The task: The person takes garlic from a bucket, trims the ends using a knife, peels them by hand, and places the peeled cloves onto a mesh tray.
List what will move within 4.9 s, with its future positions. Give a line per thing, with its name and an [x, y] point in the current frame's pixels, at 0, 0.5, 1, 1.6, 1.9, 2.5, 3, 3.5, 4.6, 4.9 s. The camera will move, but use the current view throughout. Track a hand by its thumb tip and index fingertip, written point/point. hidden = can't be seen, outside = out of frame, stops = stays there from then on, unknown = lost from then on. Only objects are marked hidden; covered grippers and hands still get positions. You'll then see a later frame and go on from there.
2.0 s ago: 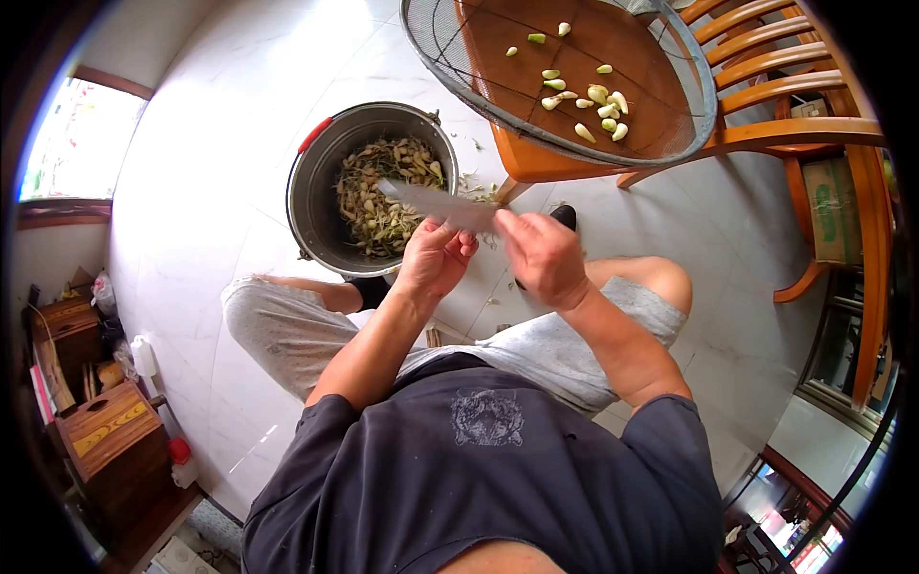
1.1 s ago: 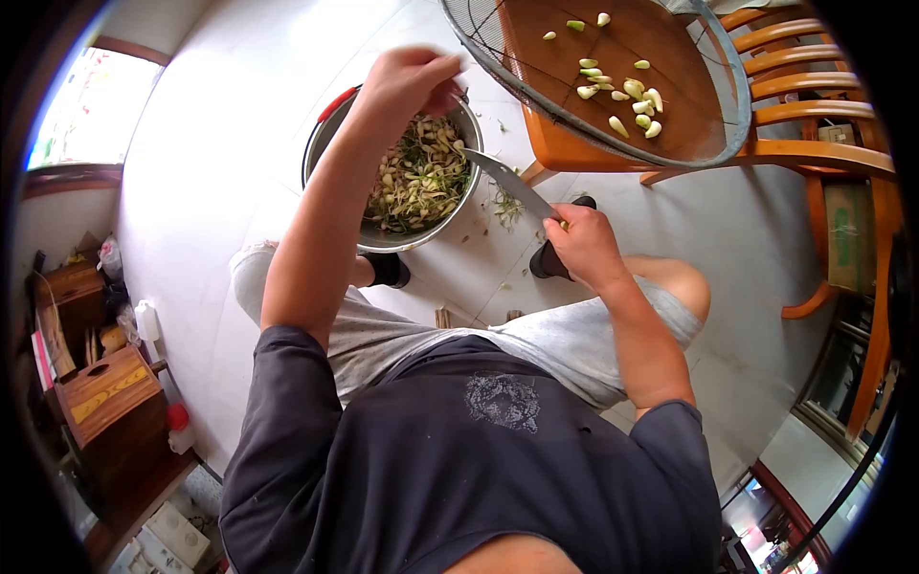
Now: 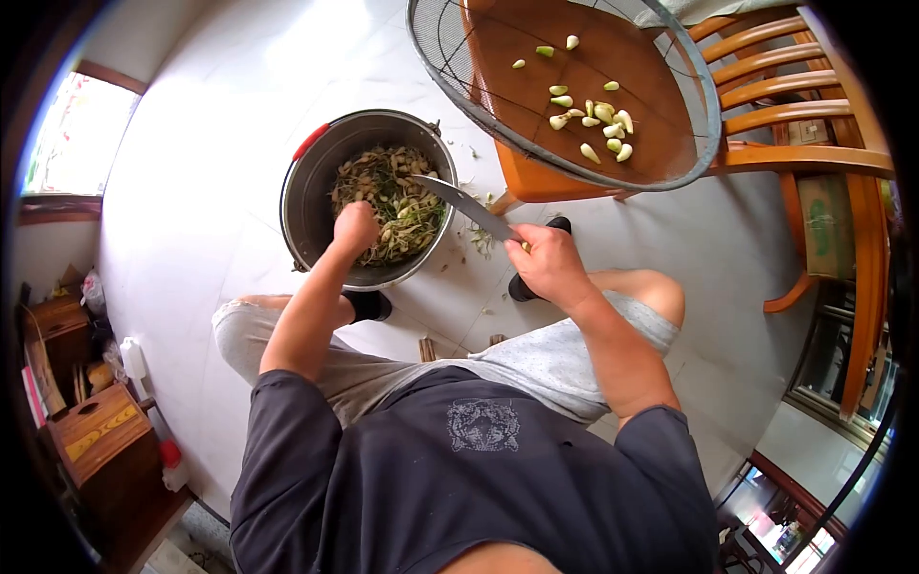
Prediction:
large steel kitchen knife: [472, 210] [440, 209] [442, 237] [497, 217] [483, 197] [447, 231] [453, 226] [492, 237] [472, 221] [469, 224]
slim white garlic clove: hidden [423, 205] [441, 212] [464, 222] [460, 221] hidden hidden [521, 150] [584, 128] [584, 128]
left hand: [370, 221]/[368, 219] [411, 223]/[414, 220] [450, 233]/[457, 232] [460, 231]/[463, 228] [450, 226]/[451, 222] [460, 231]/[459, 225] [453, 234]/[449, 223] [522, 167]/[510, 158] [361, 199]/[353, 199] [348, 186]/[351, 184]
right hand: [513, 243]/[511, 232] [496, 246]/[487, 230] [503, 255]/[492, 237] [536, 249]/[536, 241] [519, 240]/[517, 228] [505, 257]/[495, 233] [510, 250]/[502, 231] [518, 253]/[518, 244] [509, 246]/[507, 238] [507, 249]/[506, 241]

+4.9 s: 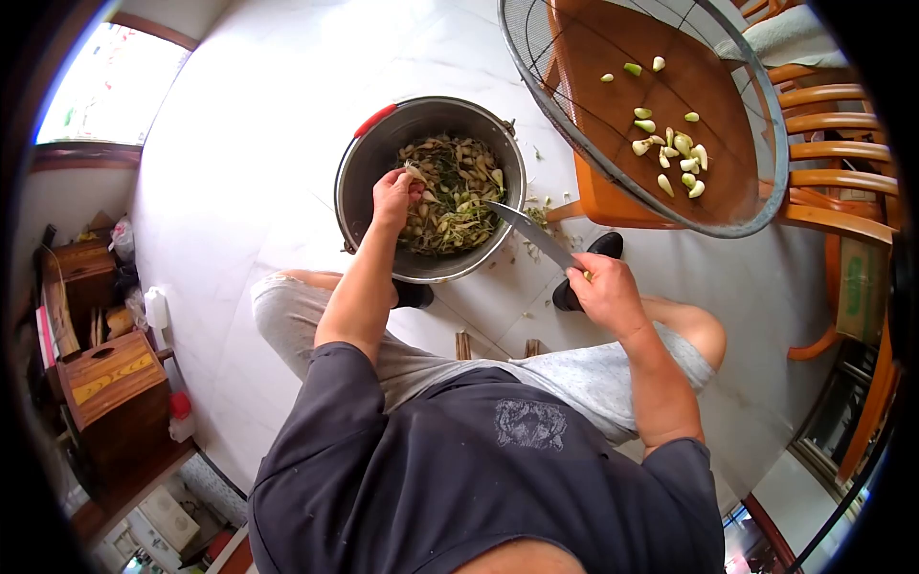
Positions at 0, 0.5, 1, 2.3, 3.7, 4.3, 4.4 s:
large steel kitchen knife: [538, 237] [533, 228] [511, 255] [506, 254] [549, 222] [517, 234] [561, 247]
plump white garlic clove: [412, 172] [430, 178] [496, 203] hidden [499, 220] [501, 227] [505, 227]
left hand: [410, 172]/[413, 169] [424, 195]/[432, 189] [508, 233]/[519, 224] [511, 236]/[524, 240] [518, 241]/[511, 234] [530, 250]/[517, 242] [528, 251]/[519, 242]
right hand: [573, 270]/[572, 260] [571, 268]/[566, 256] [563, 279]/[562, 260] [566, 277]/[569, 261] [587, 274]/[586, 273] [575, 282]/[569, 268] [592, 281]/[588, 276]

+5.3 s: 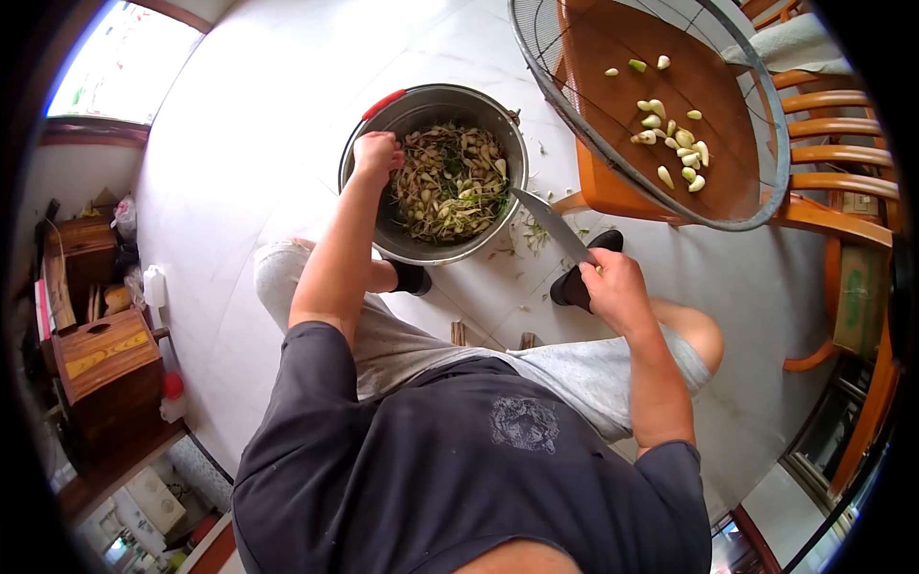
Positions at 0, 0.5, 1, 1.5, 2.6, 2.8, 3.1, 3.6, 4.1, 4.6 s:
large steel kitchen knife: [554, 227] [535, 221] [526, 202] [525, 219] [565, 207] [563, 202] [561, 202] [549, 206] [522, 232] [523, 239]
yellowish garlic clove: hidden hidden [434, 156] [517, 229] [525, 223] [516, 212] [520, 219] [519, 213] hidden hidden
left hand: [393, 135]/[395, 136] [402, 161]/[398, 159] [433, 165]/[437, 160] [509, 225]/[516, 223] [518, 221]/[530, 206] [507, 219]/[522, 204] [510, 220]/[524, 206] [510, 216]/[514, 207] [515, 221]/[518, 216] [521, 220]/[525, 219]
right hand: [587, 264]/[587, 261] [569, 252]/[568, 247] [564, 246]/[560, 232] [573, 259]/[567, 240] [592, 252]/[594, 245] [594, 253]/[594, 243] [591, 252]/[589, 240] [588, 260]/[588, 263] [577, 263]/[574, 240] [571, 265]/[572, 243]

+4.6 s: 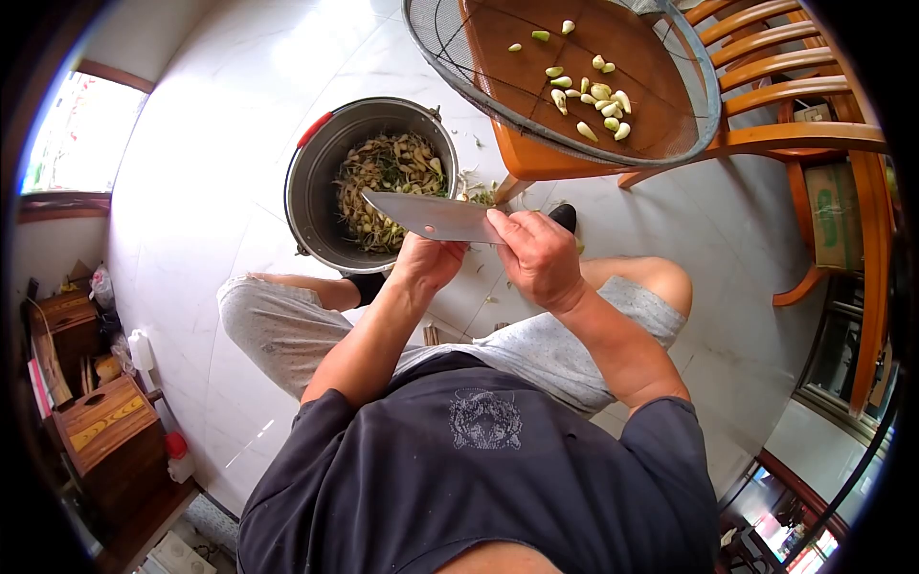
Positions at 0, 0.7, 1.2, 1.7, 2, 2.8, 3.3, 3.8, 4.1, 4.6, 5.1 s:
large steel kitchen knife: [442, 218] [445, 219] [500, 199] [493, 215] [494, 202] [466, 196] [463, 184] [453, 218] [453, 219] [497, 183] [502, 161]
yellowish garlic clove: hidden hidden [452, 203] [569, 108] hidden hidden hidden hidden hidden hidden hidden
tan garlic clove: hidden hidden hidden hidden hidden [338, 190] [405, 191] [423, 195] [435, 198] [455, 203] [478, 209]
left hand: [448, 205]/[453, 204] [445, 207]/[451, 202] [437, 202]/[451, 197] [537, 69]/[547, 94] [335, 105]/[345, 117] [345, 194]/[338, 194] [407, 196]/[404, 190] [458, 204]/[467, 206] [460, 209]/[469, 210] [459, 208]/[461, 199] [472, 209]/[476, 197]
right hand: [498, 234]/[491, 211] [500, 231]/[494, 210] [538, 226]/[536, 221] [522, 228]/[518, 220] [534, 236]/[534, 228] [508, 222]/[504, 213] [513, 223]/[508, 210] [515, 233]/[502, 213] [514, 235]/[501, 215] [536, 223]/[534, 214] [507, 216]/[508, 210]

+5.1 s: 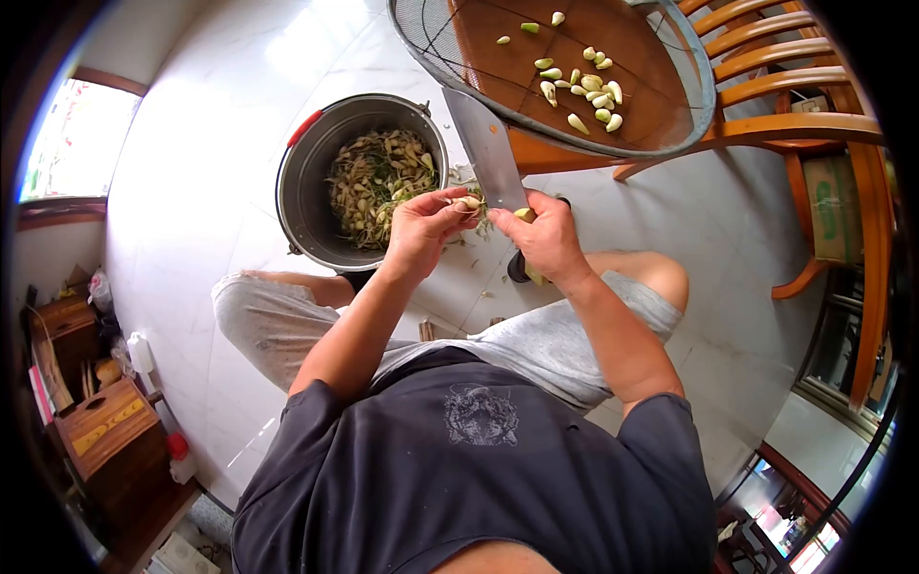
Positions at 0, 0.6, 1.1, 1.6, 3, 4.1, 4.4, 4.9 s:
large steel kitchen knife: [490, 155] [465, 159] [459, 166] [448, 174] [433, 213] [476, 210] [472, 201] [458, 201]
tan garlic clove: [467, 204] [484, 214] [484, 220] [481, 218] hidden hidden hidden [576, 97]
left hand: [460, 204]/[465, 192] [465, 214]/[478, 215] [465, 228]/[461, 234] [464, 220]/[469, 226] [433, 210]/[432, 198] [440, 67]/[454, 79] [353, 183]/[355, 187] [366, 180]/[353, 189]
right hand: [495, 211]/[497, 204] [486, 223]/[488, 198] [484, 229]/[486, 196] [482, 229]/[485, 194] [496, 233]/[488, 211] [513, 238]/[514, 231] [512, 227]/[511, 223] [497, 222]/[499, 218]

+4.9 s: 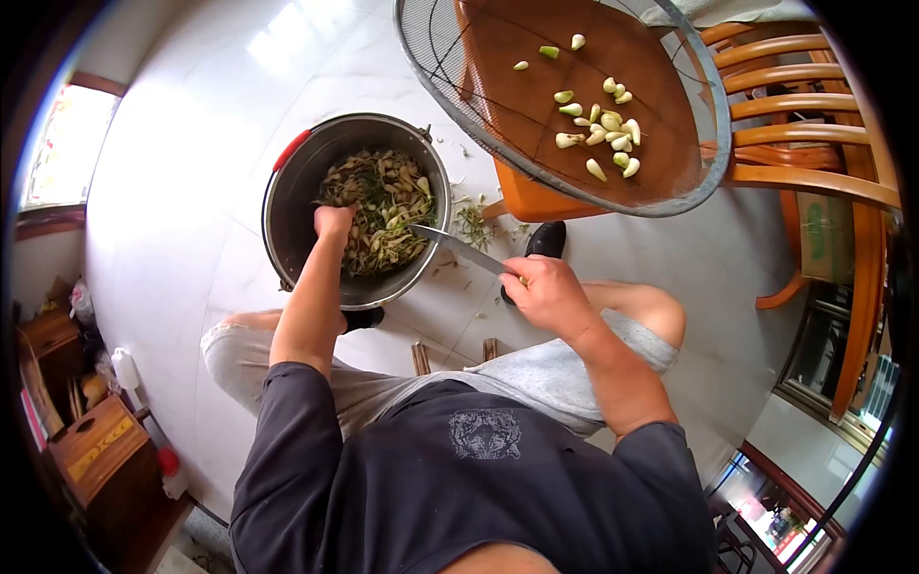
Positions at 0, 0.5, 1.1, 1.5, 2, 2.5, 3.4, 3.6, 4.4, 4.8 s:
large steel kitchen knife: [467, 251] [447, 239] [439, 303] [438, 304] [481, 215] [475, 220] [452, 264] [455, 249] [481, 247] [465, 253]
round pale garlic clove: hidden [386, 219] [412, 234] [430, 246] [455, 262] [430, 241] [442, 253] [444, 255] [534, 103] [534, 103]
left hand: [357, 204]/[343, 212] [385, 230]/[392, 219] [450, 269]/[449, 261] [443, 267]/[438, 261] [457, 278]/[452, 266] [432, 254]/[428, 242] [454, 261]/[444, 259] [454, 264]/[442, 262] [385, 107]/[383, 120] [354, 230]/[347, 233]
right hand: [509, 277]/[509, 270] [499, 275]/[498, 260] [515, 308]/[508, 303] [512, 306]/[509, 298] [540, 270]/[543, 273] [532, 272]/[534, 274] [514, 289]/[503, 273] [519, 284]/[514, 271] [525, 284]/[525, 274] [511, 281]/[507, 268]

